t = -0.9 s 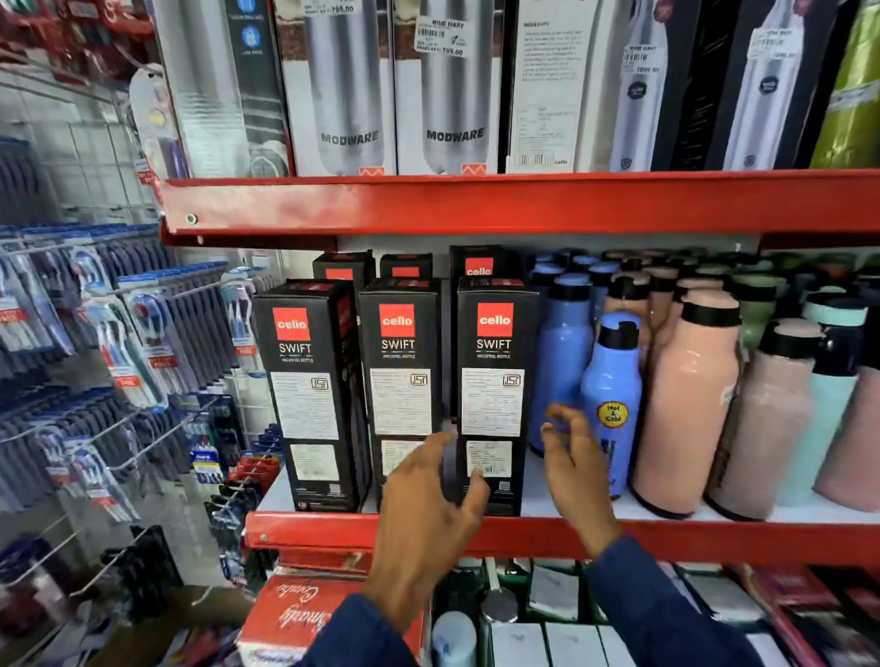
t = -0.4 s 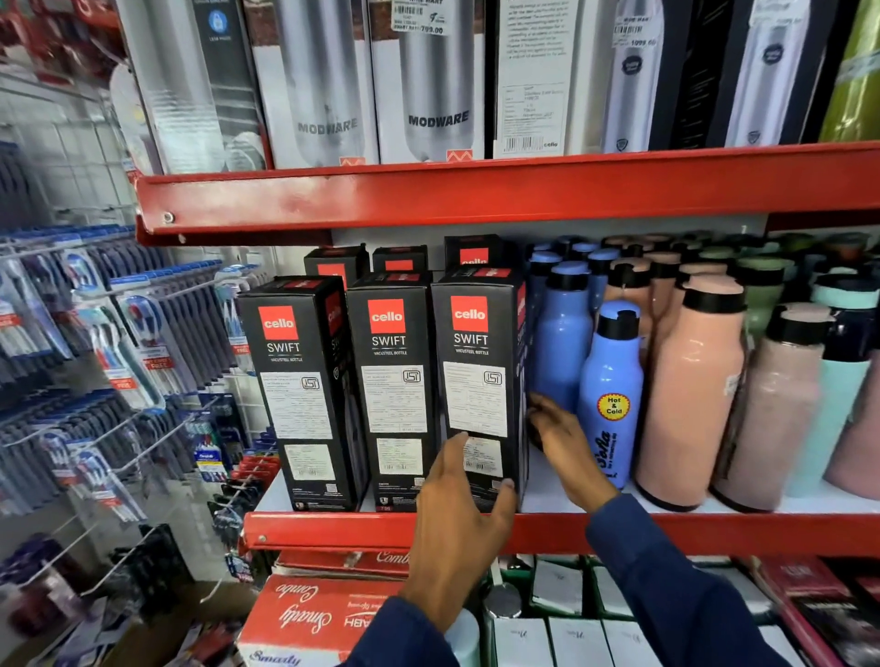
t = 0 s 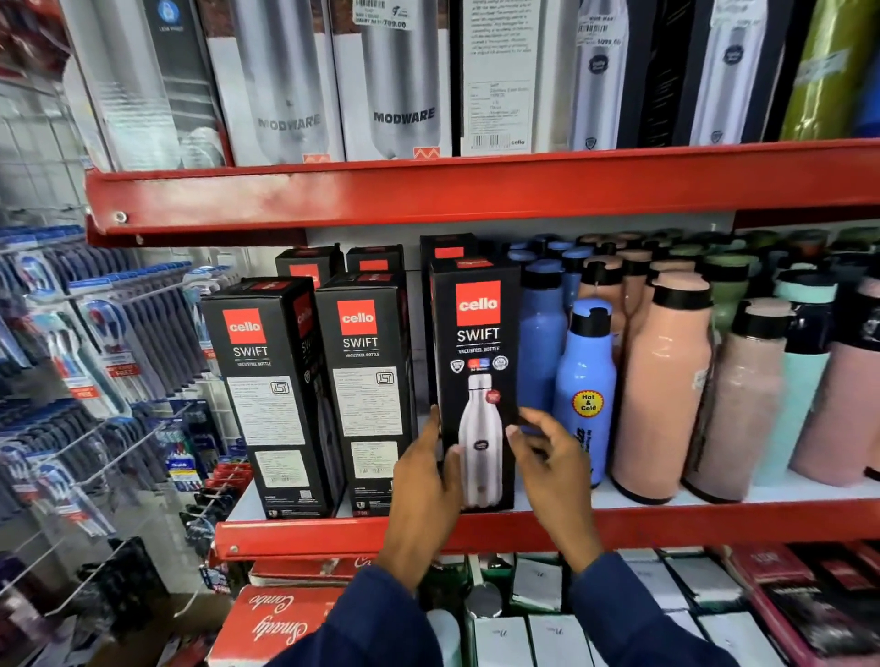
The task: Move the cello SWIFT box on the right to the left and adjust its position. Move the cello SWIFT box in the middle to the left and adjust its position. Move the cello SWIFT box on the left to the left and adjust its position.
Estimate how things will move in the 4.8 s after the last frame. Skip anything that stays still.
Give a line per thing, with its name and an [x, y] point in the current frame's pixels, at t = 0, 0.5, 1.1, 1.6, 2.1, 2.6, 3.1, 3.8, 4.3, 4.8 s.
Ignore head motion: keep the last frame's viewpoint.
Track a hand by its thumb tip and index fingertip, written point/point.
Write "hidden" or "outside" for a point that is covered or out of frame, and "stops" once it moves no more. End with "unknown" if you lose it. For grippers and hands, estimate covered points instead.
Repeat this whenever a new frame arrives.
black cello SWIFT bottle box: [367, 395] [367, 395] [368, 393] [355, 378] [349, 389] [370, 394] stops
black cello SWIFT bottle box: [275, 397] [275, 397] [275, 397] [275, 397] [275, 397] [275, 397] [275, 397] [237, 378] [267, 389] [273, 396]
left hand: [458, 441]/[440, 395] [449, 467]/[433, 423] [369, 466]/[335, 428] [390, 484]/[327, 419] [341, 475]/[329, 415] [358, 462]/[345, 414] [312, 510]/[325, 495] [268, 463]/[219, 398] [247, 458]/[251, 404] [264, 487]/[259, 454]
right hand: [514, 433]/[514, 410] [516, 460]/[522, 437] [400, 480]/[414, 431] [425, 480]/[406, 445] [392, 473]/[399, 431] [405, 473]/[415, 437] [397, 505]/[392, 480] [292, 472]/[282, 431] [292, 460]/[305, 426] [300, 494]/[309, 457]

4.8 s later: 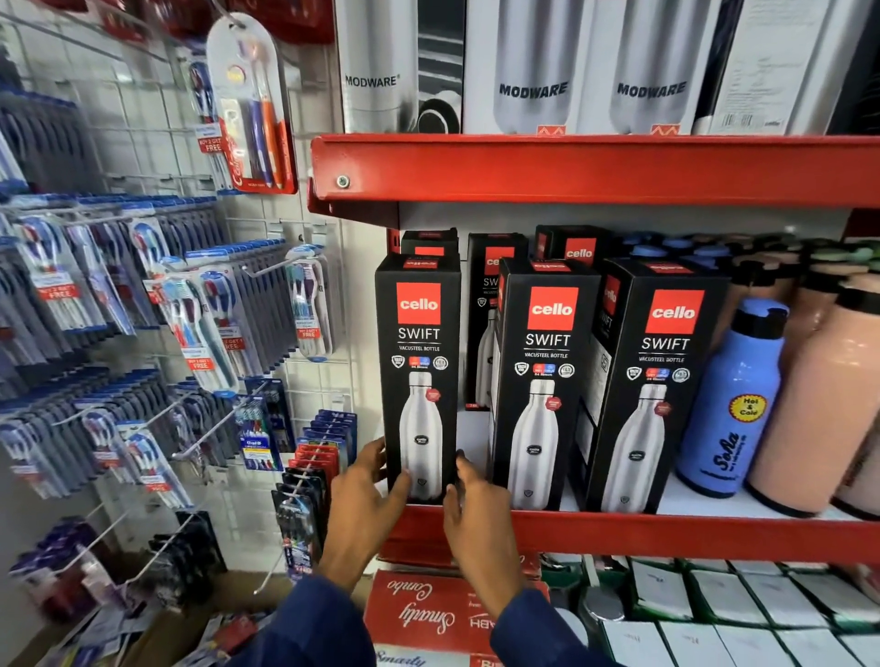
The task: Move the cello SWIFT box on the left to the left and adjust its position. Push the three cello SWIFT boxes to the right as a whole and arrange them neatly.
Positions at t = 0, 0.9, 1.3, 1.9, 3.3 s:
black cello SWIFT bottle box: [540, 385] [540, 385] [540, 385] [528, 386] [521, 387]
left hand: [407, 473]/[398, 439] [396, 493]/[391, 466] [518, 501]/[480, 449] [514, 505]/[477, 464] [629, 510]/[582, 456]
right hand: [449, 482]/[451, 445] [513, 521]/[510, 485] [564, 519]/[580, 477] [556, 516]/[560, 475] [671, 497]/[657, 454]

